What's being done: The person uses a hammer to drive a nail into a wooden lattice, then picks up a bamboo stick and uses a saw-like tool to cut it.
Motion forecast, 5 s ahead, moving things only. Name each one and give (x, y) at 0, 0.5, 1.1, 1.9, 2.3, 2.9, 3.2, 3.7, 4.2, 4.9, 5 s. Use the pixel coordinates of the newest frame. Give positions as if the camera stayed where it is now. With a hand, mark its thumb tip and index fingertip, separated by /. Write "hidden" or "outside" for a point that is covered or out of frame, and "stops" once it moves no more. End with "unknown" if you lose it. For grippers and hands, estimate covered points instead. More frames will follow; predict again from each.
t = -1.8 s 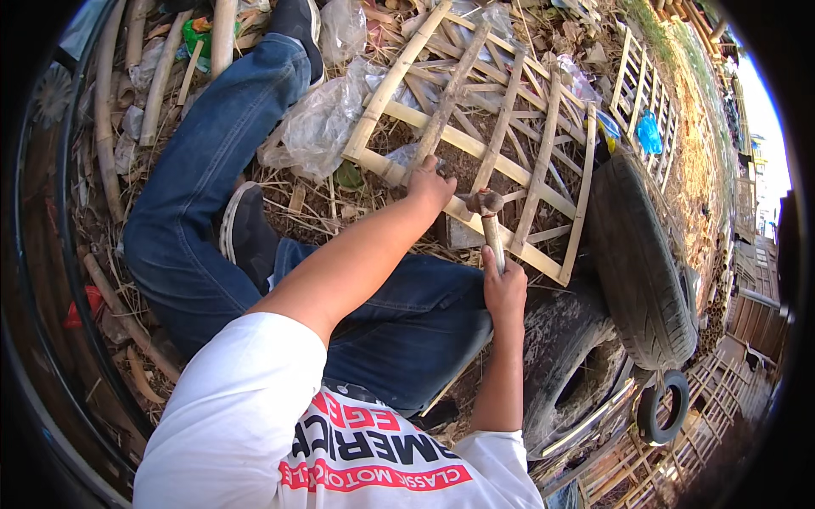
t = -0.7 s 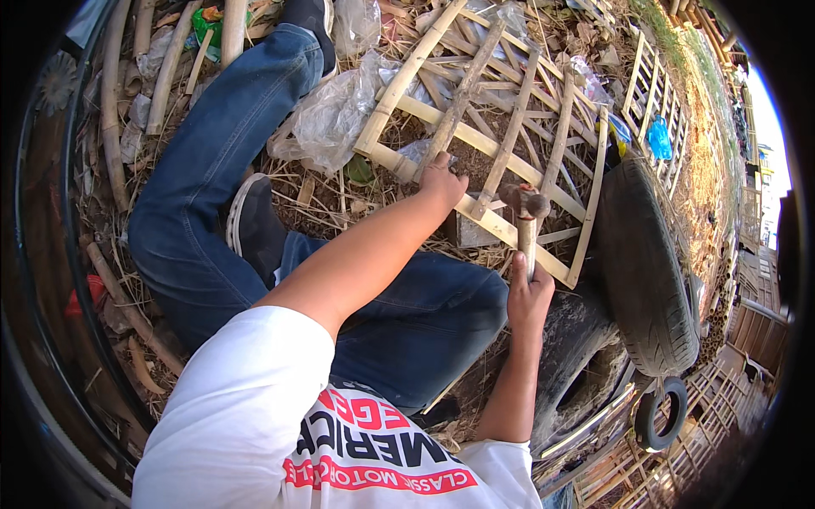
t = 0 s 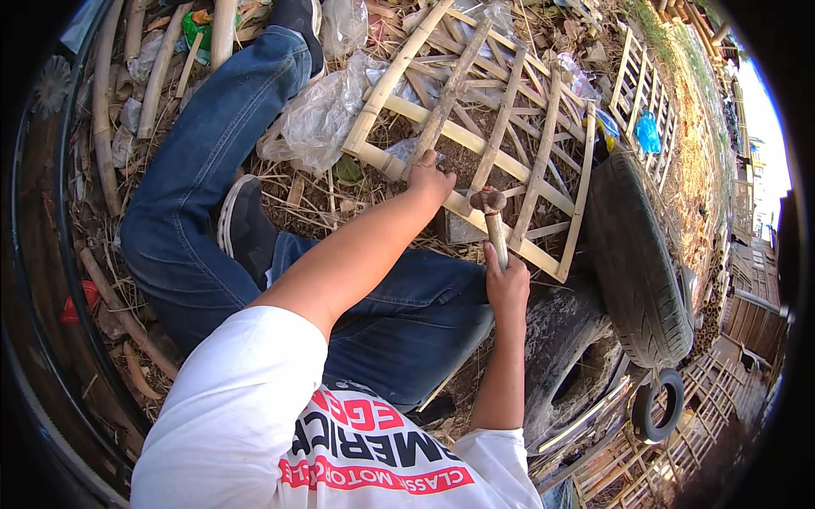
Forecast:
hammer with wooden handle: (497, 234) (495, 232) (499, 233) (496, 232) (524, 244) (494, 235) (493, 234) (515, 232) (486, 234) (535, 239) (540, 242)
right hand: (490, 245)/(496, 263) (489, 245)/(495, 260) (491, 245)/(499, 264) (491, 244)/(497, 260) (511, 253)/(509, 265) (487, 248)/(495, 263) (488, 247)/(496, 264) (504, 242)/(504, 261) (480, 246)/(491, 260) (523, 244)/(520, 262) (522, 245)/(517, 265)

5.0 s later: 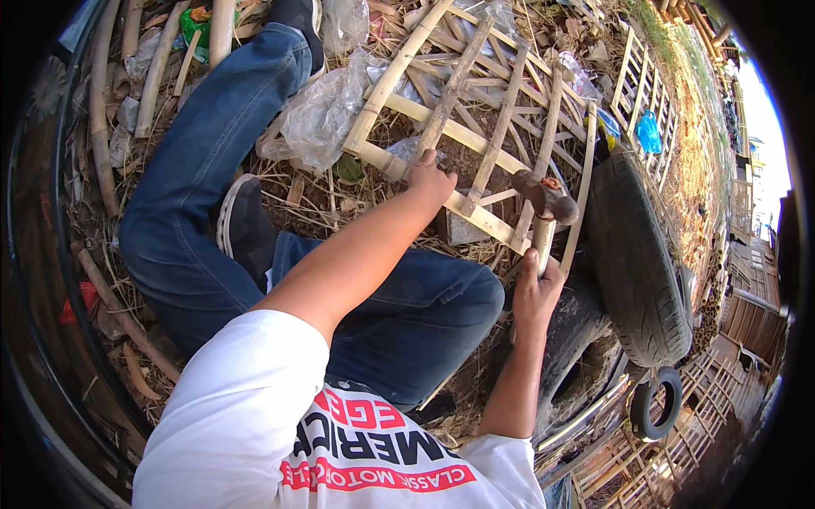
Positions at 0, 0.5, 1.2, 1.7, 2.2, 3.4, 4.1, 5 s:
hammer with wooden handle: (542, 243) (495, 236) (508, 233) (490, 237) (487, 235) (506, 232) (500, 245) (508, 249)
bamboo lattice frame: (481, 130) (483, 132) (487, 130) (485, 131) (484, 130) (484, 130) (486, 133) (492, 143)
right hand: (525, 247)/(520, 266) (487, 247)/(496, 263) (501, 244)/(506, 259) (483, 250)/(495, 269) (482, 248)/(492, 265) (499, 244)/(502, 256) (493, 253)/(498, 258) (500, 252)/(498, 262)

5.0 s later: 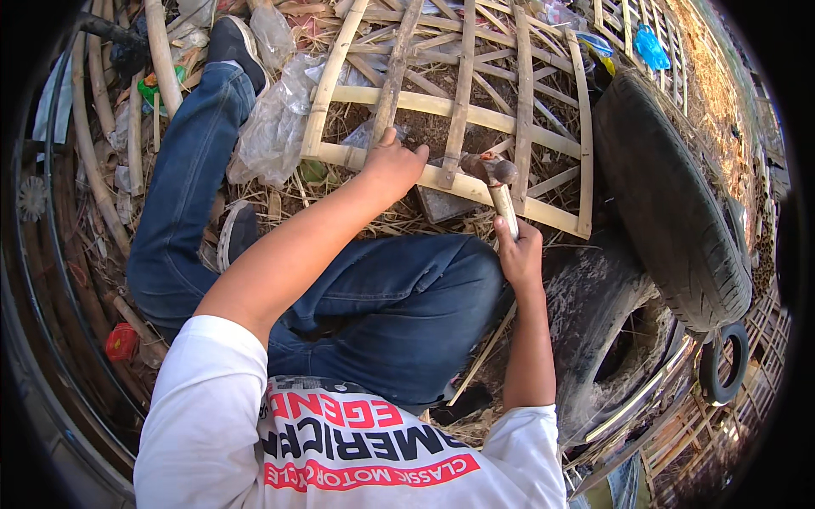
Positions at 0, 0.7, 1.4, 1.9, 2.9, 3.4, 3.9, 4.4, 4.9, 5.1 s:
hammer with wooden handle: (506, 213) (513, 176) (504, 167) (510, 171) (496, 213) (508, 233) (500, 218) (509, 220) (532, 246) (532, 303)
bamboo lattice frame: (458, 99) (451, 89) (452, 94) (451, 97) (454, 95) (451, 92) (451, 95) (452, 93) (450, 89) (460, 52)
left hand: (404, 167)/(413, 156) (410, 204)/(406, 159) (423, 213)/(413, 169) (422, 219)/(407, 165) (400, 176)/(421, 155) (401, 176)/(421, 156) (402, 174)/(419, 155) (402, 174)/(421, 155) (404, 169)/(423, 153) (410, 137)/(434, 118)
right hand: (494, 218)/(500, 230) (499, 199)/(494, 186) (485, 193)/(483, 190) (497, 182)/(498, 200) (485, 222)/(499, 236) (488, 233)/(501, 238) (490, 223)/(500, 236) (503, 222)/(508, 238) (522, 250)/(520, 278) (526, 311)/(512, 334)

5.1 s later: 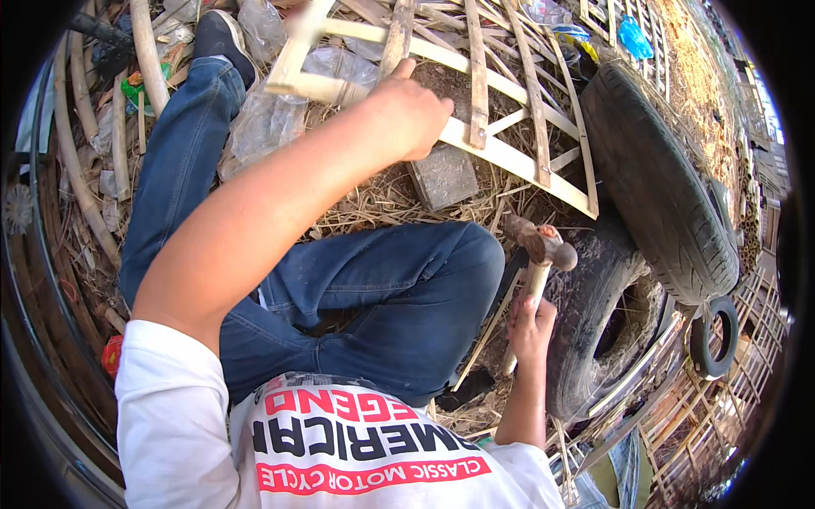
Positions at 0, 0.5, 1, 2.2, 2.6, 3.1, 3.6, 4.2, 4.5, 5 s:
hammer with wooden handle: (534, 286) (470, 328) (468, 321) stops
bamboo lattice frame: (461, 46) outside outside (433, 78) (433, 83) (431, 83) (432, 80) (441, 85) (444, 83) (456, 87)
left hand: (413, 128)/(434, 110) outside outside (408, 171)/(400, 123) (455, 150)/(441, 131) (453, 146)/(441, 136) (454, 144)/(442, 133) (468, 146)/(467, 113) (411, 180)/(393, 143) (428, 197)/(410, 167)
right hand: (529, 294)/(515, 318) (468, 330)/(456, 353) (466, 322)/(457, 348) (464, 318)/(455, 345) (464, 318)/(455, 346) (468, 315)/(457, 346) stops

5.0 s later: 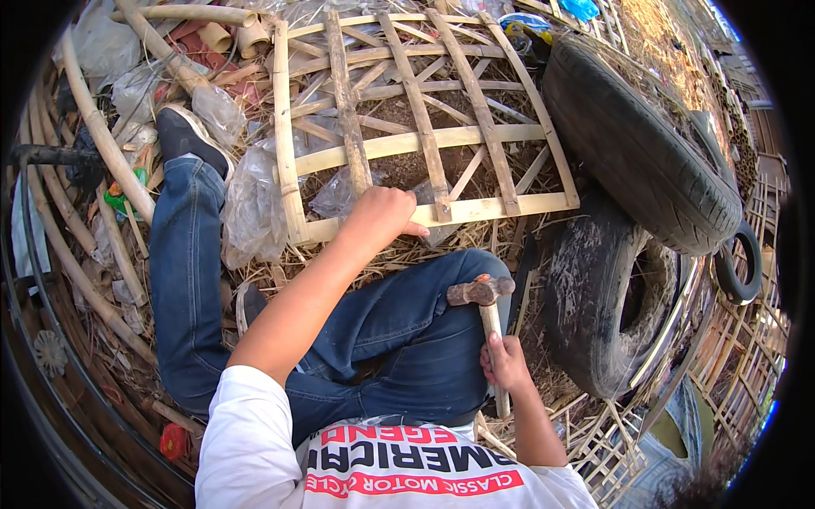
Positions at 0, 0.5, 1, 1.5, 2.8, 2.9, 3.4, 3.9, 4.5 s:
hammer with wooden handle: (493, 332) (491, 332) (488, 330) (487, 324) (486, 328) (486, 326) (553, 348) (623, 332) (620, 325)
left hand: (422, 235)/(397, 211) (419, 233)/(410, 186) (312, 219)/(285, 201) (315, 226)/(312, 210) (342, 241)/(345, 222) (345, 243)/(348, 224) (325, 251)/(328, 233) (288, 253)/(288, 238) (280, 257)/(280, 244)
right hand: (490, 331)/(486, 361) (489, 331)/(485, 361) (485, 329)/(483, 357) (484, 324)/(482, 353) (483, 326)/(480, 354) (483, 324)/(480, 353) (545, 357)/(554, 364) (621, 331)/(628, 337) (616, 330)/(624, 328)

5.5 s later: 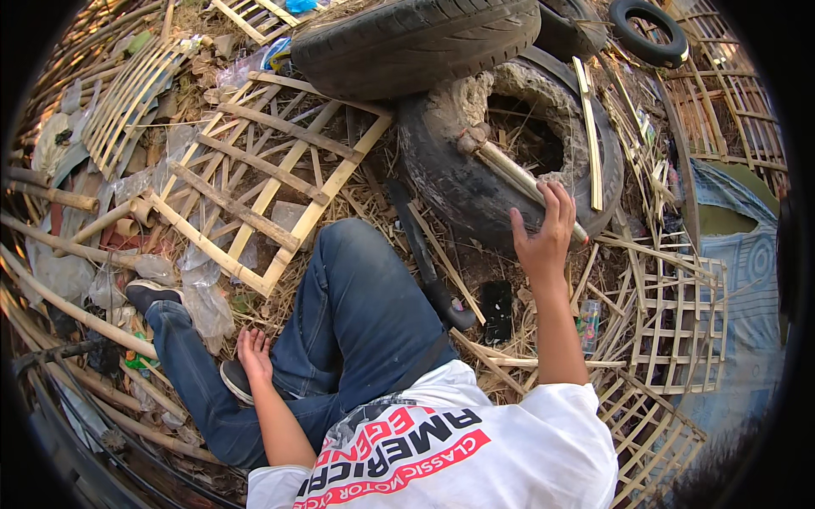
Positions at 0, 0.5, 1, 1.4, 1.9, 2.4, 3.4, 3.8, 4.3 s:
thin flat bamboo stick: (447, 263) (447, 263) (434, 249) (411, 235) (313, 274) (295, 266) (297, 255) stops
left hand: (245, 333)/(244, 327) (242, 333)/(237, 333) (321, 312)/(308, 305) (300, 307)/(286, 300) (321, 290)/(338, 299) (298, 266)/(310, 276) (302, 269)/(316, 280) (301, 267)/(312, 274) (300, 263)/(313, 273)
right hand: (519, 210)/(544, 185) (498, 267)/(504, 255) (459, 292)/(463, 282) (454, 283)/(459, 283) (332, 311)/(332, 318) (293, 307)/(293, 293) (296, 329)/(307, 292) stops

